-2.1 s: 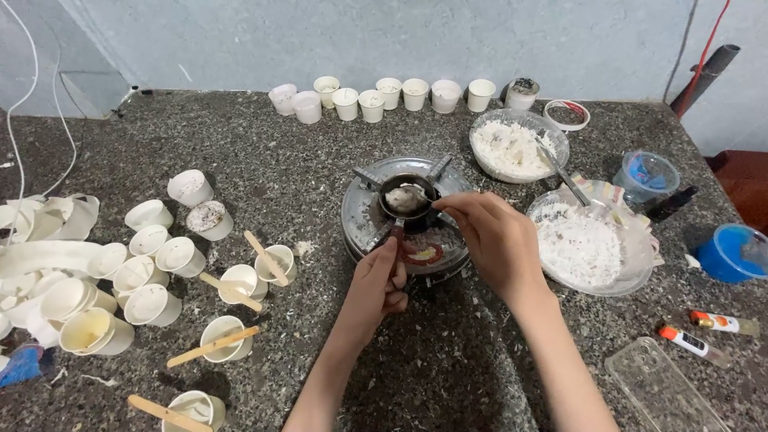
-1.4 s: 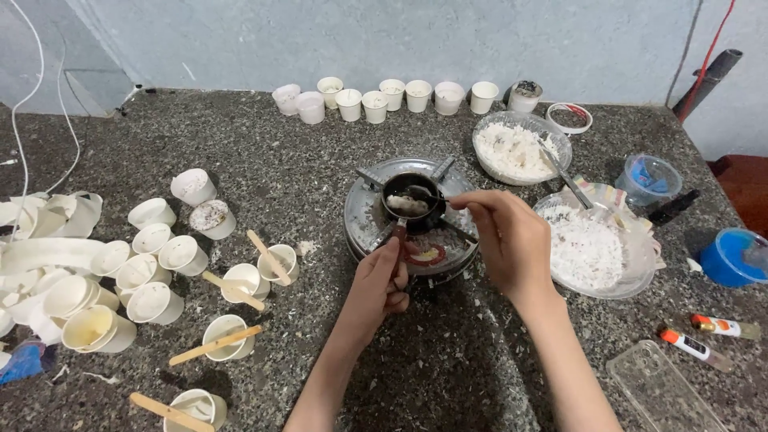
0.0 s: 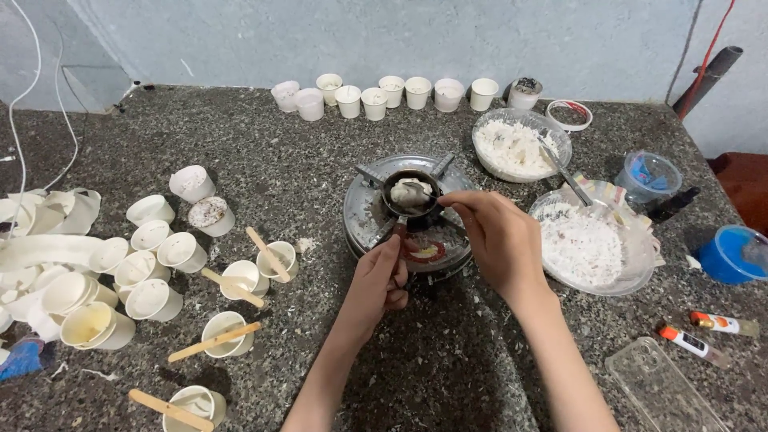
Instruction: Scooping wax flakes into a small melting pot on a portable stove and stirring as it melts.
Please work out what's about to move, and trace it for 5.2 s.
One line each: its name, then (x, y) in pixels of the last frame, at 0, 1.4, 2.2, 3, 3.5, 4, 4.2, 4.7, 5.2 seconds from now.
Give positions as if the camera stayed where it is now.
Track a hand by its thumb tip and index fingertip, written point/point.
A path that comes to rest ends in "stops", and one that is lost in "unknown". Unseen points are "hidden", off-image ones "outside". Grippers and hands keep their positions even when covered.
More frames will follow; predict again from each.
small black melting pot with wooden handle: (409, 198) (413, 199) (411, 199) (411, 201) (410, 200) (414, 198) (414, 197) (417, 169) (421, 180)
small metal stirring spoon: (437, 200) (440, 207) (439, 201) (450, 192) (448, 196) (453, 188) (451, 189) (428, 167) (437, 178)
left hand: (393, 241)/(417, 259) (395, 235)/(422, 256) (393, 235)/(421, 255) (394, 237)/(423, 256) (393, 237)/(423, 255) (394, 245)/(421, 262) (394, 242)/(420, 261) (387, 194)/(416, 216) (399, 210)/(423, 230)
right hand: (457, 200)/(446, 203) (469, 199)/(450, 205) (464, 198)/(449, 204) (504, 183)/(475, 191) (500, 185)/(473, 195) (502, 181)/(475, 187) (480, 186)/(467, 186) (463, 239)/(471, 231) (450, 270)/(460, 293)

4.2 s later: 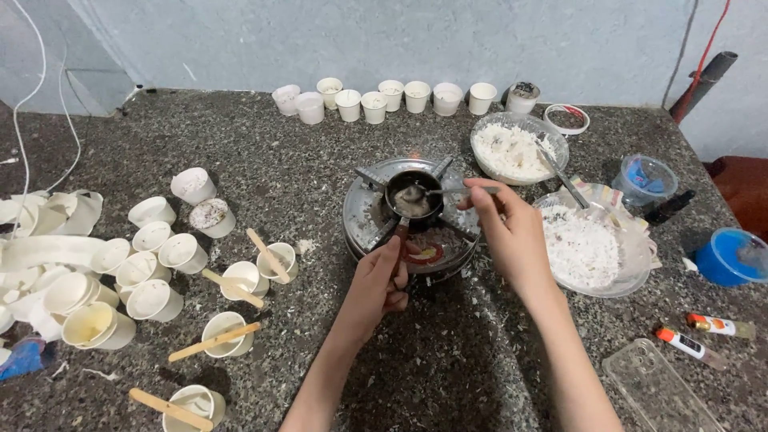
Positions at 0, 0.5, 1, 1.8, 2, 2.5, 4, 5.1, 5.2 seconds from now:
small black melting pot with wooden handle: (413, 199) (415, 171) (419, 182) (417, 188) (416, 187) stops
small metal stirring spoon: (449, 191) (426, 169) (435, 180) (433, 176) (436, 175) (448, 175) (446, 182) stops
left hand: (393, 243)/(418, 262) (386, 196)/(414, 218) (398, 212)/(421, 232) (397, 226)/(420, 236) (403, 233)/(421, 235) stops
right hand: (477, 187)/(464, 188) (460, 240)/(469, 233) (448, 271)/(457, 294) (460, 162)/(455, 155) (462, 167)/(446, 160) (479, 172)/(458, 175) (487, 162)/(458, 178) (472, 170)/(457, 187) (469, 169)/(454, 187)

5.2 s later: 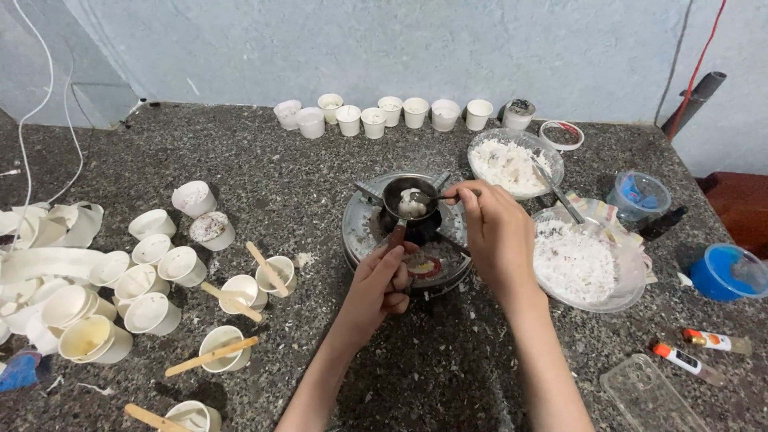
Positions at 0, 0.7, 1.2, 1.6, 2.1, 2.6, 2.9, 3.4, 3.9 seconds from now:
right hand: (466, 186)/(452, 204) (460, 189)/(447, 207) (461, 189)/(448, 204) (468, 188)/(454, 201) (492, 182)/(465, 192) (476, 187)/(453, 201) (485, 182)/(460, 194) (480, 188)/(453, 196) (496, 182)/(469, 189)

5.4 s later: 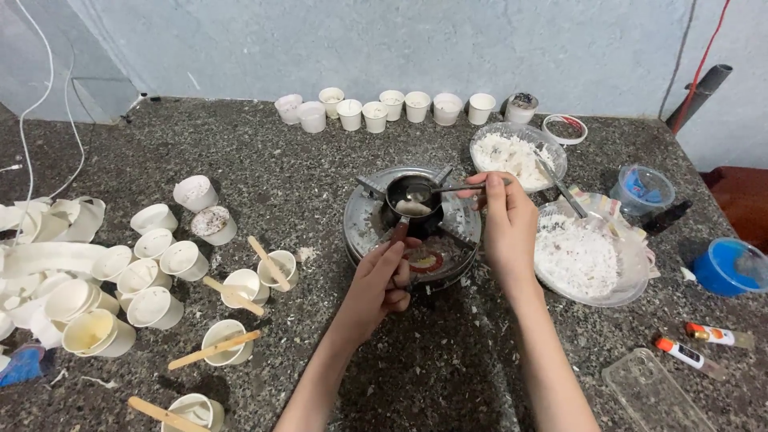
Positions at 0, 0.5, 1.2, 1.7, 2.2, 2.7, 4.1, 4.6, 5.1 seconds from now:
small metal stirring spoon: (451, 188) (449, 199) (444, 192) (444, 198) (444, 194) (438, 199) (425, 205) (429, 201) (432, 203)
right hand: (500, 173)/(471, 183) (489, 176)/(464, 191) (477, 180)/(456, 190) (471, 182)/(456, 200) (465, 181)/(458, 206) (463, 182)/(450, 199) (448, 189)/(442, 210) (452, 186)/(450, 215) (458, 187)/(449, 212)

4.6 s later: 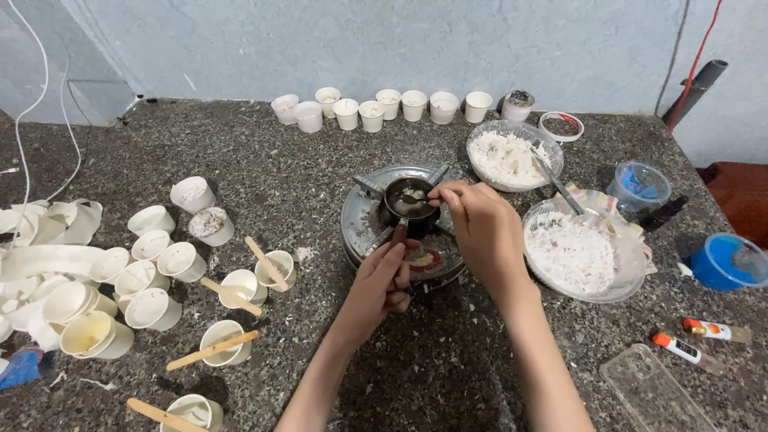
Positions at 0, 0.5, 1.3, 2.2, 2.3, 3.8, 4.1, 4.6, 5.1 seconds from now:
small metal stirring spoon: (425, 199) (428, 201) (432, 197) (450, 188) (445, 192) (422, 201) (423, 200) (435, 191) (447, 192)
right hand: (448, 184)/(446, 213) (453, 185)/(445, 211) (455, 184)/(445, 203) (483, 176)/(459, 185) (478, 179)/(456, 189) (444, 189)/(436, 203) (444, 187)/(438, 202) (457, 183)/(445, 193) (480, 180)/(457, 188)

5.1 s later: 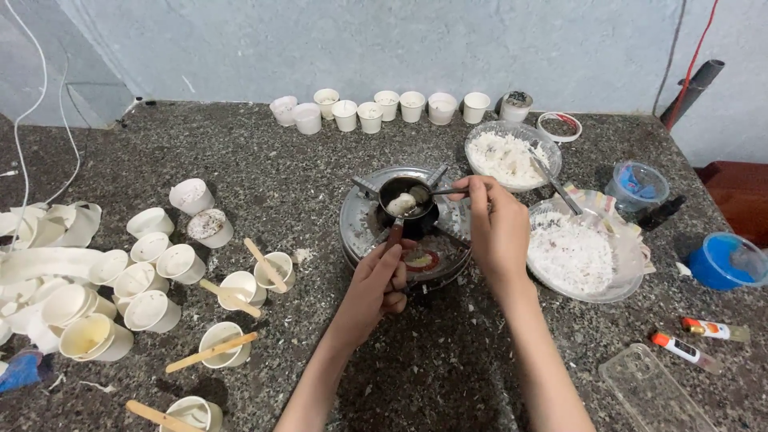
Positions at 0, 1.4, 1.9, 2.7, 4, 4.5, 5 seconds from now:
small metal stirring spoon: (445, 192) (431, 198) (439, 190) (429, 199) (433, 198) (433, 203) (426, 198)
right hand: (478, 180)/(455, 188) (461, 181)/(439, 192) (467, 176)/(449, 187) (452, 183)/(437, 201) (457, 181)/(443, 201) (455, 185)/(447, 206) (454, 184)/(440, 200)

